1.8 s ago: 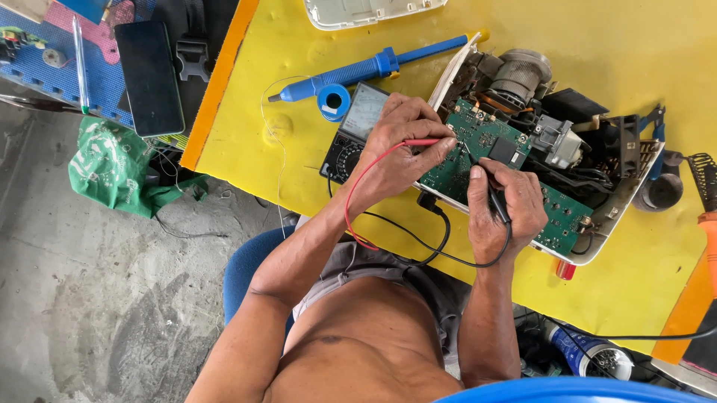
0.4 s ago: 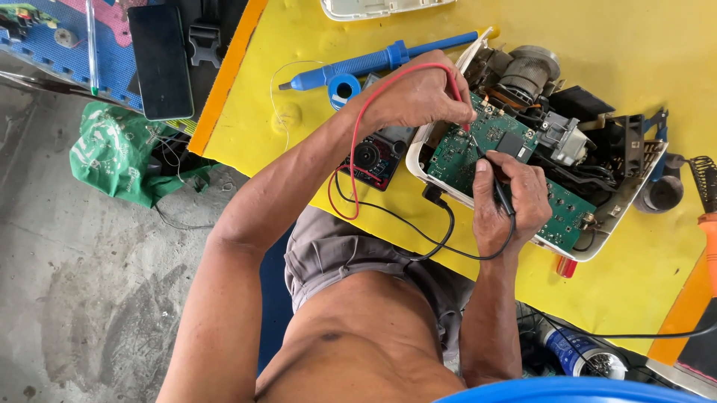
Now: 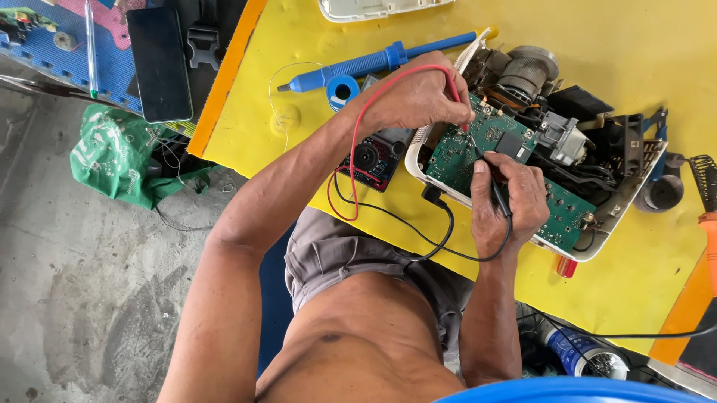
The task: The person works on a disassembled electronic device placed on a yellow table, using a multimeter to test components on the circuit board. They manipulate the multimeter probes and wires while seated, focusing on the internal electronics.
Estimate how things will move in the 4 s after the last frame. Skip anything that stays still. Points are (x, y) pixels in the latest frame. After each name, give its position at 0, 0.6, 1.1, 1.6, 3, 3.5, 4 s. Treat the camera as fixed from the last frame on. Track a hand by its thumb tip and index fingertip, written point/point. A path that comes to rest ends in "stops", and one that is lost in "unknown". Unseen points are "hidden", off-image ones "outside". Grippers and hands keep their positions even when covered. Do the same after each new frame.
red multimeter probe: (458, 100) (457, 99) (456, 99) (456, 99) (456, 101) (439, 107) (427, 116)
black multimeter probe: (496, 188) (495, 190) (494, 192) (495, 191) (493, 193) (485, 198) (487, 203)
left hand: (469, 117)/(466, 130) (471, 117)/(466, 130) (471, 117)/(466, 129) (472, 118)/(465, 129) (473, 118)/(467, 130) (457, 130)/(454, 134) (447, 142)/(443, 143)
right hand: (481, 162)/(488, 160) (479, 163)/(487, 160) (477, 166)/(483, 164) (479, 164)/(482, 165) (477, 166)/(482, 165) (469, 179)/(477, 177) (470, 186)/(473, 178)

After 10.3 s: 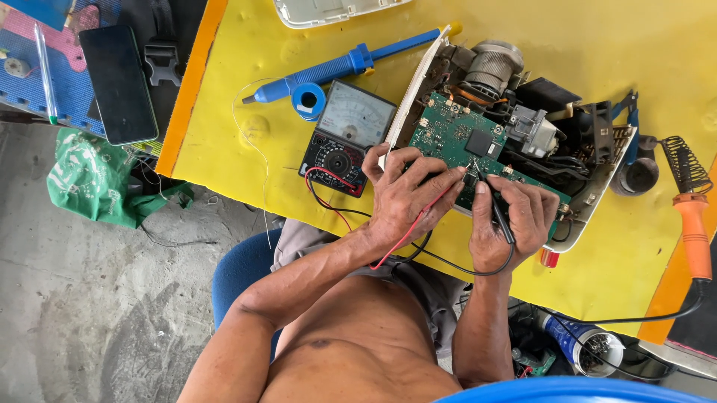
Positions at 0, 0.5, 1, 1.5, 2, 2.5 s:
red multimeter probe: (441, 194) (440, 194) (443, 192) (443, 194) (455, 162) (464, 167)
black multimeter probe: (499, 213) (498, 213) (494, 214) (544, 223) (558, 208) (552, 208)
left hand: (459, 184)/(462, 174) (460, 184)/(462, 175) (459, 183)/(463, 173) (465, 181)/(464, 171) (476, 162)/(478, 155) (487, 178)/(486, 169)
right hand: (480, 180)/(489, 184) (479, 180)/(489, 184) (477, 181)/(489, 186) (526, 190)/(537, 189) (534, 174)/(548, 177) (526, 185)/(535, 180)

